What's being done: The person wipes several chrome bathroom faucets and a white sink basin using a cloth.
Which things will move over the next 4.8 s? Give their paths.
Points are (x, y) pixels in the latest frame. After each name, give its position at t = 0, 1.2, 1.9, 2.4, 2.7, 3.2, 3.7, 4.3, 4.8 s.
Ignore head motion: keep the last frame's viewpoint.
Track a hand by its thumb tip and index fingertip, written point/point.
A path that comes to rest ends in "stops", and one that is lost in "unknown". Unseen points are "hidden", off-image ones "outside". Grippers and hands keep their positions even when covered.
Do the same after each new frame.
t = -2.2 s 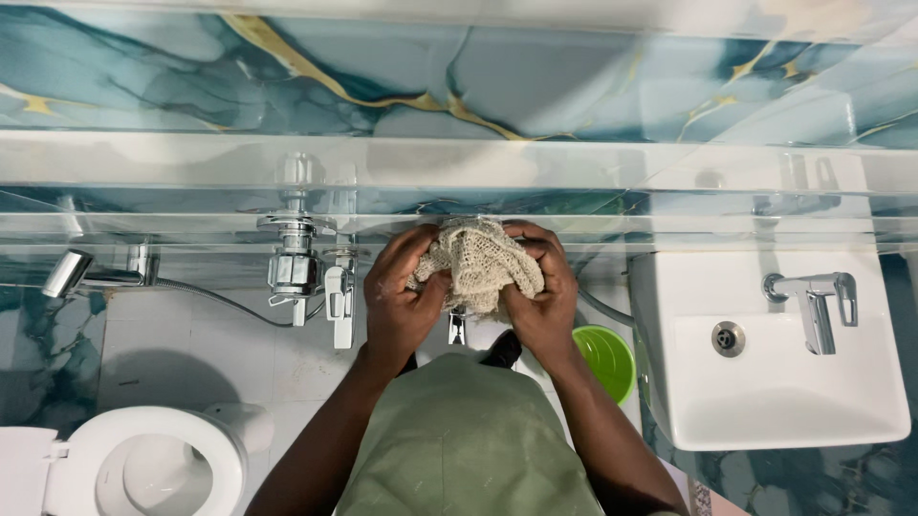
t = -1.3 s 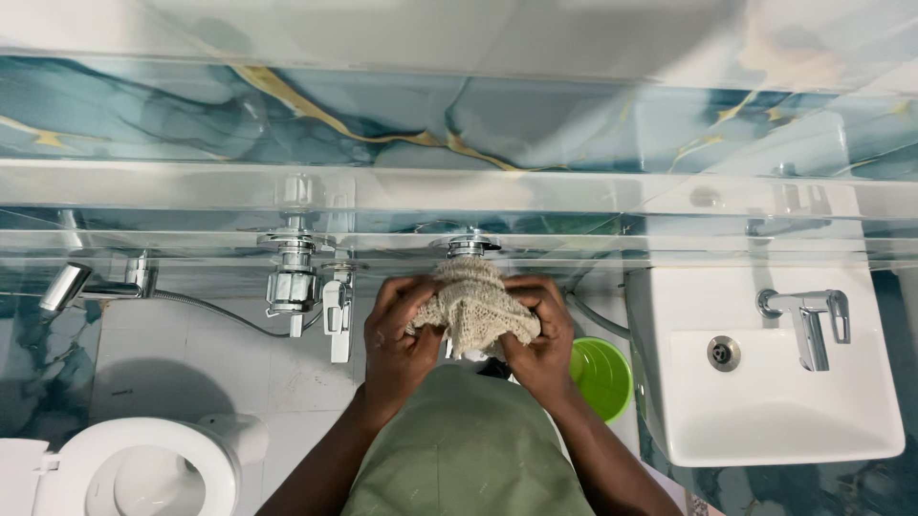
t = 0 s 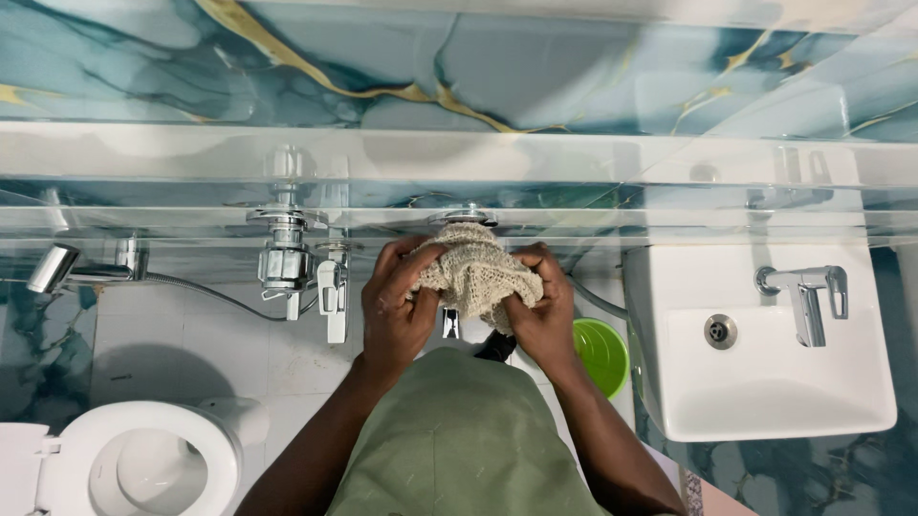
beige woven cloth: (475, 272) (475, 289) (476, 285) (479, 286) (474, 254) (466, 252) (455, 251) (455, 253) (467, 256)
left hand: (426, 281)/(442, 246) (430, 294)/(449, 263) (428, 293)/(451, 256) (429, 291)/(456, 258) (433, 266)/(435, 229) (449, 266)/(423, 228) (447, 264)/(428, 233) (452, 266)/(440, 236) (450, 272)/(433, 233)
right hand: (504, 290)/(507, 268) (508, 312)/(500, 266) (508, 309)/(500, 263) (511, 308)/(502, 261) (503, 268)/(514, 232) (484, 264)/(483, 220) (479, 264)/(463, 214) (475, 266)/(462, 218) (495, 268)/(491, 229)

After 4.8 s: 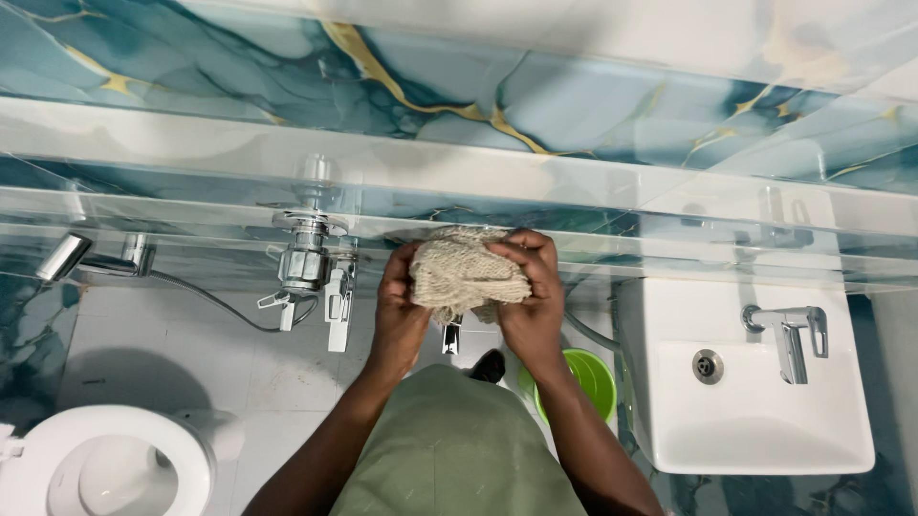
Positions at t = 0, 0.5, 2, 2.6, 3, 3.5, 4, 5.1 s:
beige woven cloth: (465, 272) (505, 296) (379, 409) (343, 320) (344, 338) (354, 336) (354, 325) (349, 324)
left hand: (446, 287)/(433, 248) (489, 318)/(512, 306) (364, 420)/(347, 409) (314, 329)/(307, 300) (309, 341)/(314, 311) (323, 335)/(323, 294) (324, 321)/(328, 286) (329, 328)/(324, 288)
right hand: (490, 285)/(490, 248) (502, 291)/(483, 275) (394, 420)/(394, 393) (346, 331)/(357, 306) (354, 352)/(363, 327) (369, 349)/(372, 324) (373, 329)/(374, 296) (361, 335)/(360, 309)

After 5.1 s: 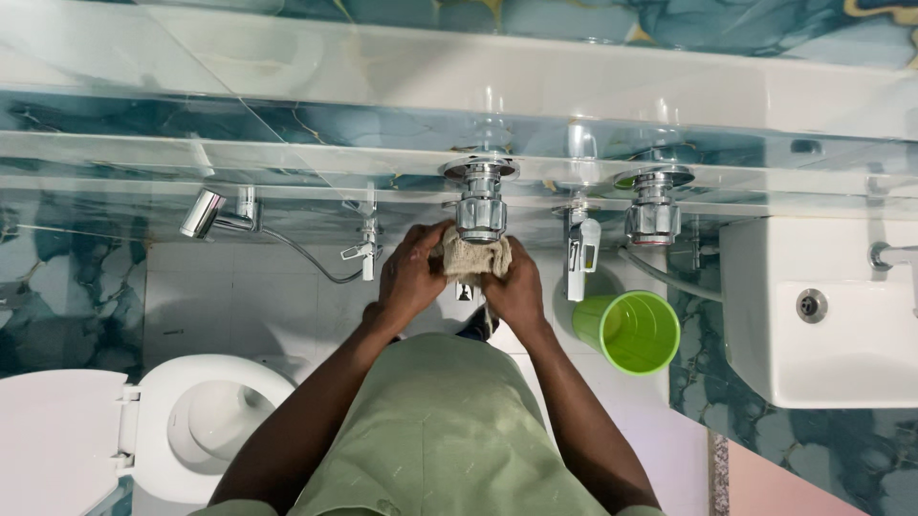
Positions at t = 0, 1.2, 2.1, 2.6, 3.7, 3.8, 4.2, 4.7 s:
beige woven cloth: (475, 258) (476, 250) (476, 294) (476, 283) (469, 297) (470, 284) (468, 311) (473, 311)
left hand: (453, 263)/(450, 222) (456, 256)/(451, 212) (456, 301)/(460, 257) (452, 291)/(460, 248) (439, 299)/(450, 264) (439, 286)/(447, 250) (439, 314)/(449, 278) (444, 311)/(455, 276)
right hand: (487, 269)/(485, 243) (488, 263)/(489, 240) (490, 314)/(486, 267) (485, 303)/(485, 262) (485, 309)/(482, 272) (484, 289)/(483, 253) (486, 322)/(482, 284) (485, 321)/(485, 287)

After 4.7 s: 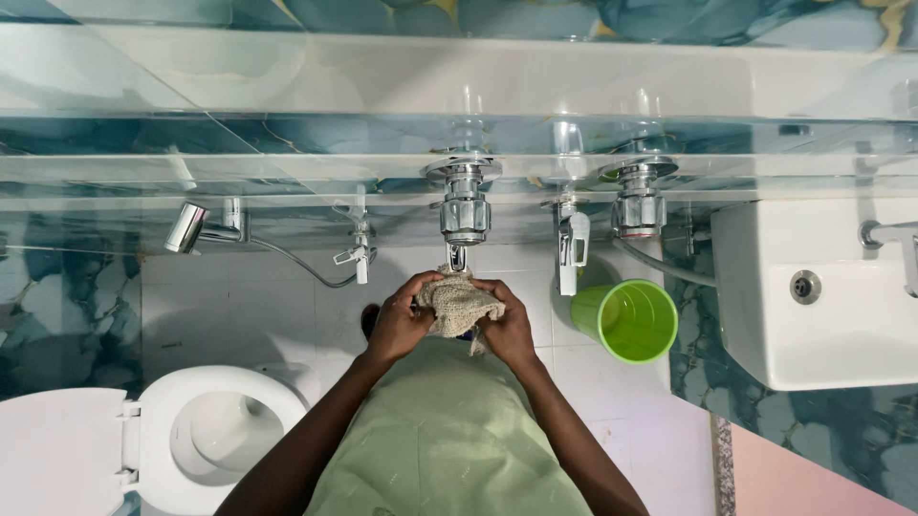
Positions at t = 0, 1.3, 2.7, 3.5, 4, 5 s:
beige woven cloth: (459, 305) (419, 244) (502, 295) (484, 242) (483, 255) (486, 263)
left hand: (430, 307)/(439, 271) (427, 250)/(418, 219) (466, 311)/(463, 271) (424, 235)/(445, 194) (424, 250)/(443, 207) (432, 256)/(450, 210)
right hand: (473, 314)/(471, 281) (451, 244)/(453, 225) (510, 302)/(527, 268) (505, 255)/(507, 209) (496, 264)/(504, 225) (501, 274)/(510, 235)

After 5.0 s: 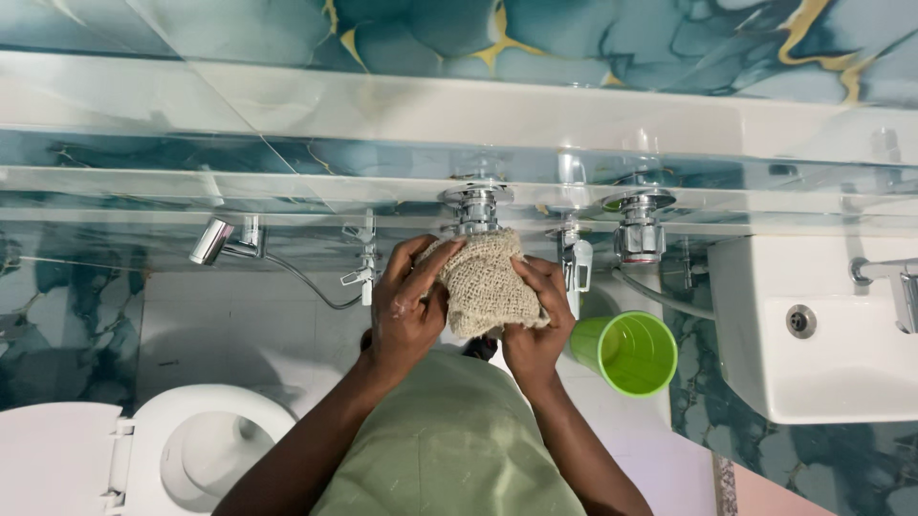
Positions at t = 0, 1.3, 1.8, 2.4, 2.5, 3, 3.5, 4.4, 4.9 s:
beige woven cloth: (488, 284) (464, 232) (448, 234) (473, 230) (498, 236) (501, 247) (492, 292) (329, 311) (300, 286)
left hand: (436, 276)/(456, 232) (450, 241)/(424, 211) (445, 250)/(430, 224) (447, 235)/(431, 203) (464, 234)/(460, 202) (481, 248)/(486, 224) (460, 302)/(474, 291) (312, 337)/(282, 321) (302, 303)/(251, 271)
right hand: (501, 295)/(512, 258) (494, 262)/(484, 212) (468, 262)/(446, 220) (509, 249)/(513, 214) (519, 242)/(526, 220) (503, 242)/(512, 216) (472, 300)/(467, 276) (348, 340)/(344, 293) (333, 315)/(317, 274)

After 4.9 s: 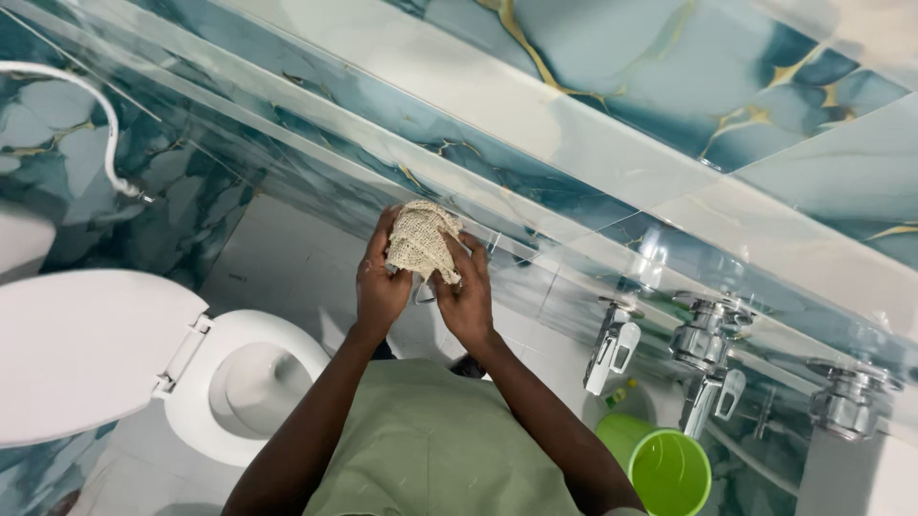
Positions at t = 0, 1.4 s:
left hand: (417, 256)/(392, 210) (384, 233)/(385, 199)
right hand: (436, 279)/(442, 237) (425, 256)/(437, 235)

